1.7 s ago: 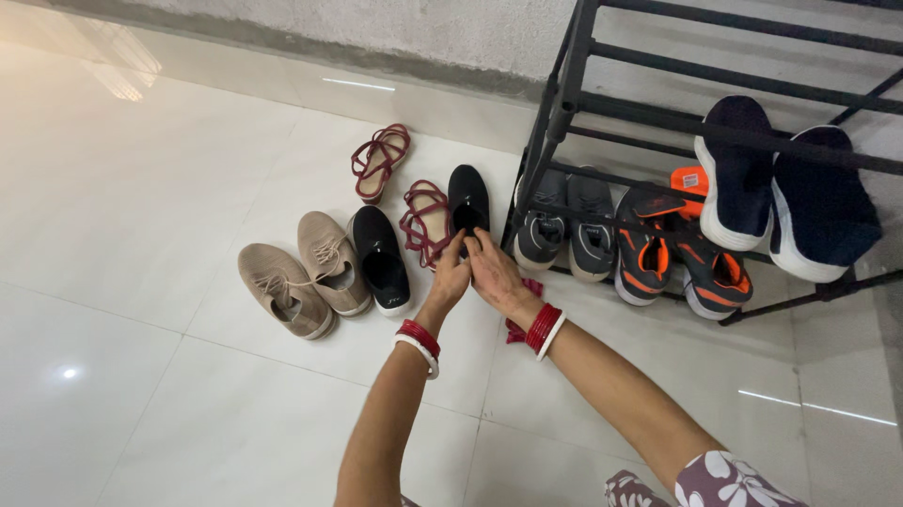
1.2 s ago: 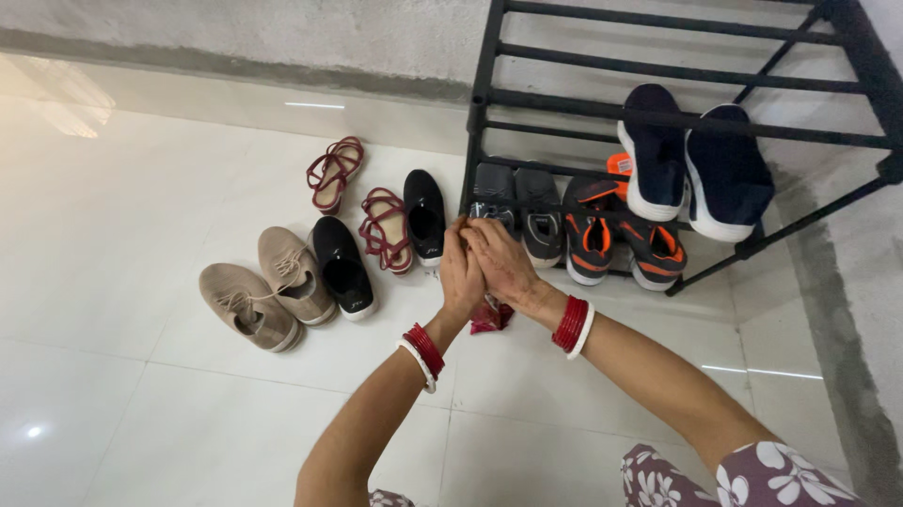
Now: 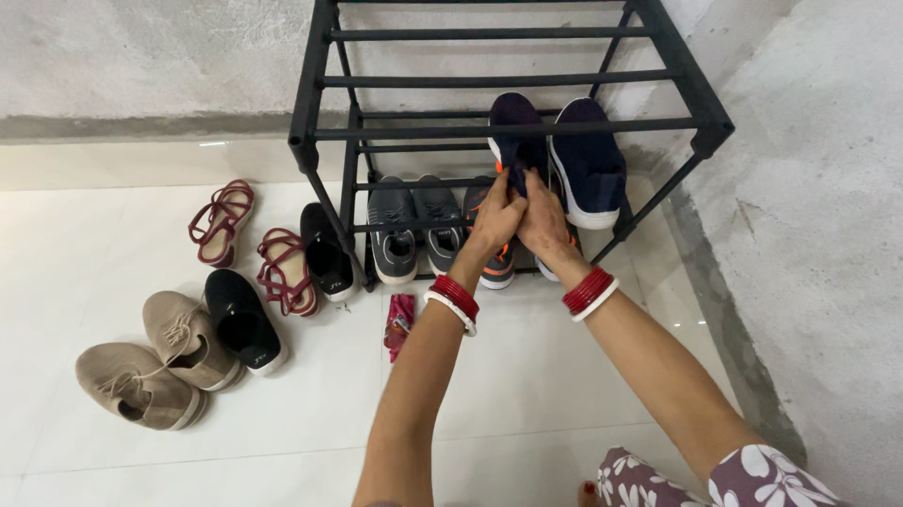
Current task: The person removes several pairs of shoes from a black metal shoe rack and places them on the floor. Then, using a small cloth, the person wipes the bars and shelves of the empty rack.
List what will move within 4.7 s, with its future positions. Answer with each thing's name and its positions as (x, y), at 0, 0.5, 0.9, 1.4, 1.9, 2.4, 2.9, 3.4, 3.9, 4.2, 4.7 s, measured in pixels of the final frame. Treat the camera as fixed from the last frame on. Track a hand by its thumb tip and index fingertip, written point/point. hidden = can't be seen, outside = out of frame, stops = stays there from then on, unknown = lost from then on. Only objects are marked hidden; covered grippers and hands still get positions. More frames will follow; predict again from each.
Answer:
navy slip-on shoe: (518, 145) (471, 183) (401, 231) (291, 308) (93, 412) (114, 472) stops
navy slip-on shoe: (588, 162) (588, 162) (588, 162) (588, 162) (588, 162) (588, 162) (588, 162) (588, 162) (567, 153) (572, 154) (523, 206)
left hand: (522, 200)/(503, 166) (475, 228)/(462, 204) (415, 272)/(413, 255) (304, 351)/(311, 332) (165, 440)/(109, 443) (156, 472)/(125, 480) (288, 361)/(254, 349) (453, 266)/(434, 235) (551, 215)/(533, 181) (547, 226)/(534, 190) (518, 239)/(499, 200)
right hand: (510, 191)/(525, 168) (460, 230)/(469, 193) (407, 283)/(391, 249) (272, 362)/(268, 334) (117, 464)/(101, 432) (178, 488)/(133, 468) (279, 380)/(249, 353) (451, 278)/(436, 239) (551, 225)/(570, 161) (567, 212)/(577, 156) (540, 224)/(523, 193)

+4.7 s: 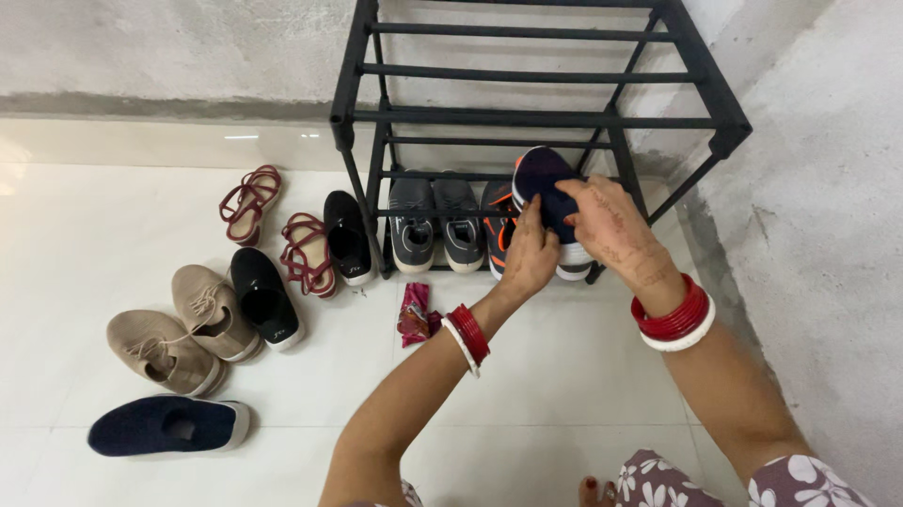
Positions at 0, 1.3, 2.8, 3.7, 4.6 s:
navy slip-on shoe: (552, 201) (246, 397) (176, 367) stops
grey lace-up sneaker: (412, 223) (412, 223) (391, 223) (396, 246) (314, 331)
left hand: (550, 231)/(533, 193) (312, 406)/(278, 388) (421, 279)/(408, 242) (400, 280)/(396, 273) (320, 356)/(320, 338)
right hand: (576, 216)/(562, 184) (284, 399)/(259, 398) (416, 272)/(409, 236) (408, 282)/(401, 261) (330, 333)/(321, 326)

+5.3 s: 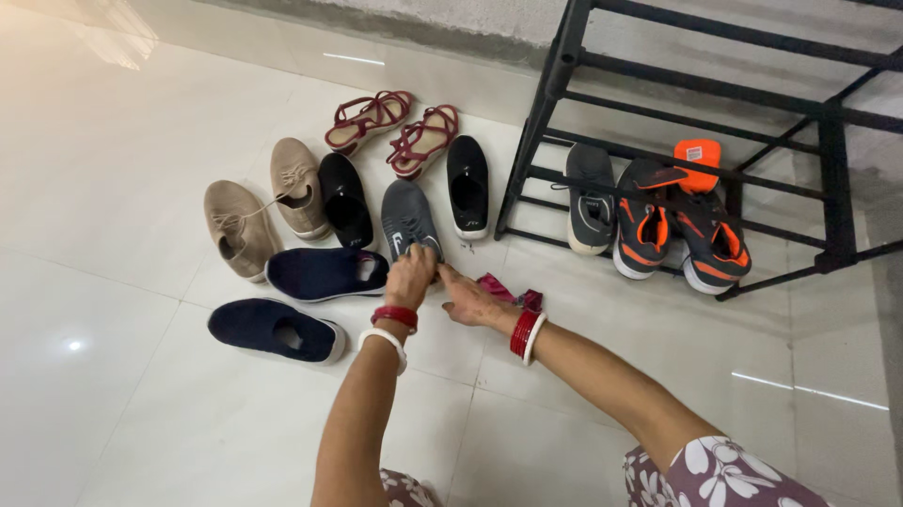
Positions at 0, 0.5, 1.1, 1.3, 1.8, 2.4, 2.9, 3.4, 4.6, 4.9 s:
grey lace-up sneaker: (591, 199) (591, 199) (603, 174) (600, 173) (601, 190) (562, 240) (514, 281) (450, 229) stops
grey and orange sports shoe: (643, 220) (643, 220) (643, 220) (643, 220) (643, 220) (643, 220) (643, 220) (643, 220) (643, 220) (653, 195)
left hand: (420, 270)/(421, 257) (484, 264)/(481, 242) (606, 229)/(617, 199) (602, 225)/(603, 210) (587, 225)/(586, 223) (561, 257)/(561, 246) (507, 286)/(510, 274) (450, 261)/(450, 255) (605, 250)/(609, 215) (649, 262)/(658, 221)
right hand: (442, 307)/(441, 263) (497, 287)/(494, 274) (610, 239)/(632, 202) (607, 237)/(622, 206) (599, 247)/(615, 206) (581, 270)/(579, 250) (531, 301)/(527, 281) (475, 272)/(467, 254) (608, 253)/(613, 224) (657, 256)/(673, 223)

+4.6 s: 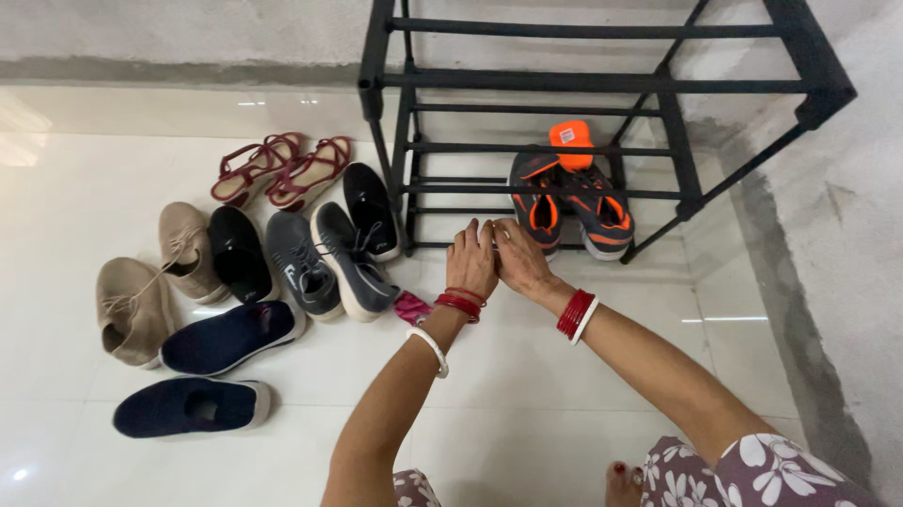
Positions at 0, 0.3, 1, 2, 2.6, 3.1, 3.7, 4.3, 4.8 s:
grey and orange sports shoe: (536, 199) (532, 190) (508, 222) (417, 352) (331, 368) (280, 339) (265, 333) stops
grey and orange sports shoe: (595, 201) (595, 201) (595, 201) (595, 201) (595, 201) (595, 201) (595, 201) (586, 179) (578, 208)
left hand: (492, 252)/(486, 219) (538, 252)/(535, 213) (511, 271)/(517, 250) (410, 404)/(396, 383) (336, 413)/(332, 392) (304, 367)/(302, 350) (439, 299)/(434, 260) (574, 267)/(584, 235) (570, 274)/(568, 230)
right hand: (496, 254)/(492, 226) (541, 246)/(545, 212) (540, 276)/(534, 252) (419, 403)/(419, 379) (360, 391)/(348, 384) (331, 361)/(304, 340) (448, 295)/(437, 269) (601, 237)/(604, 200) (586, 251)/(579, 222)

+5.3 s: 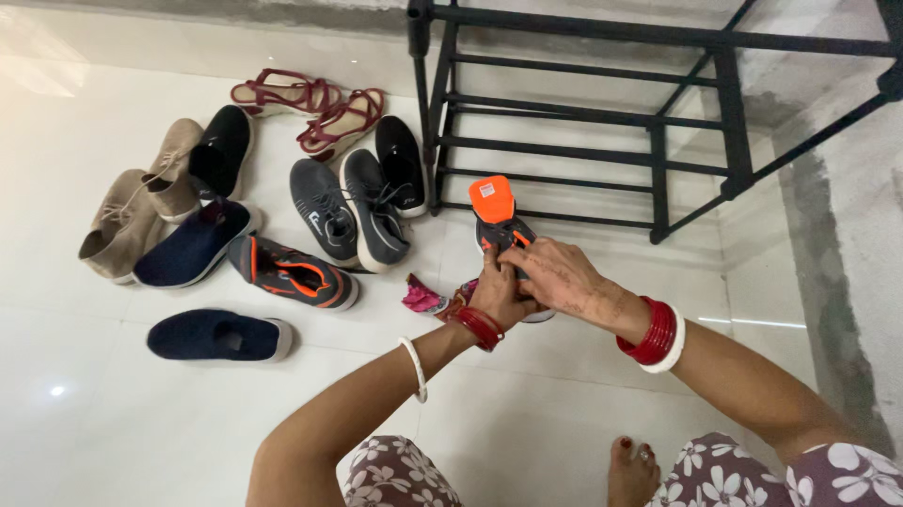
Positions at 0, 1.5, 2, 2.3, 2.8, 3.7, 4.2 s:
grey and orange sports shoe: (508, 246) (281, 229) (264, 235) (304, 232) stops
small pink-red patterned cloth: (437, 299) (437, 299) (437, 299) (449, 316) (557, 194) (585, 40) (568, 66)
left hand: (540, 307)/(521, 254) (343, 272)/(295, 239) (365, 263)/(317, 221) (451, 310)/(432, 276) (560, 156)/(552, 164) (555, 36)/(578, 7) (551, 40)/(557, 30)
right hand: (518, 287)/(508, 262) (356, 269)/(327, 246) (423, 321)/(404, 281) (447, 328)/(450, 326) (574, 186)/(569, 184) (632, 26)/(610, 27) (560, 58)/outside

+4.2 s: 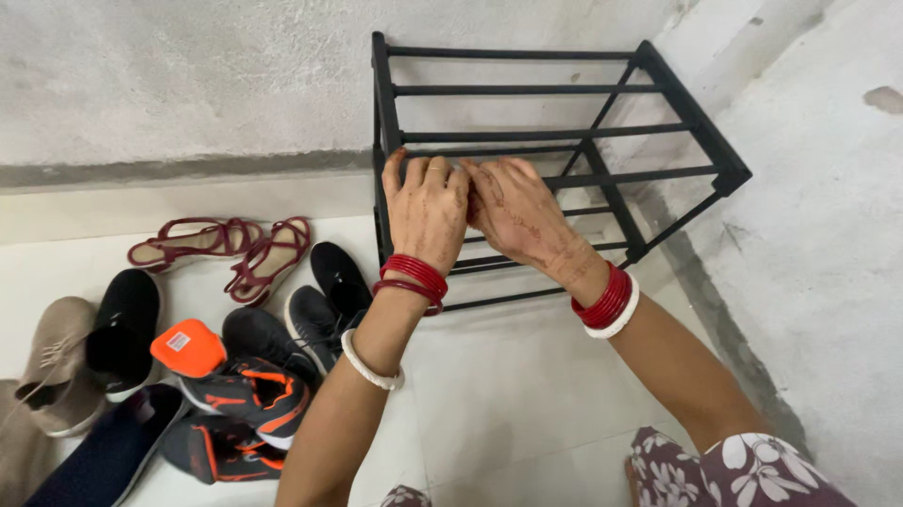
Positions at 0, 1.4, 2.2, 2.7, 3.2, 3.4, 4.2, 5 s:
small pink-red patterned cloth: (470, 204) (496, 217) (572, 202) (594, 207) (633, 198) (638, 197) (487, 227) (589, 176)
left hand: (452, 190)/(456, 183) (446, 187)/(428, 139) (517, 195)/(520, 164) (503, 201)/(510, 164) (499, 193)/(507, 170) (498, 192)/(507, 171) (433, 170)/(446, 119) (413, 125)/(409, 99)
right hand: (463, 204)/(462, 159) (481, 194)/(471, 176) (556, 194)/(538, 177) (591, 203)/(592, 168) (630, 178)/(618, 172) (639, 179)/(631, 164) (469, 198)/(475, 152) (435, 169)/(415, 141)

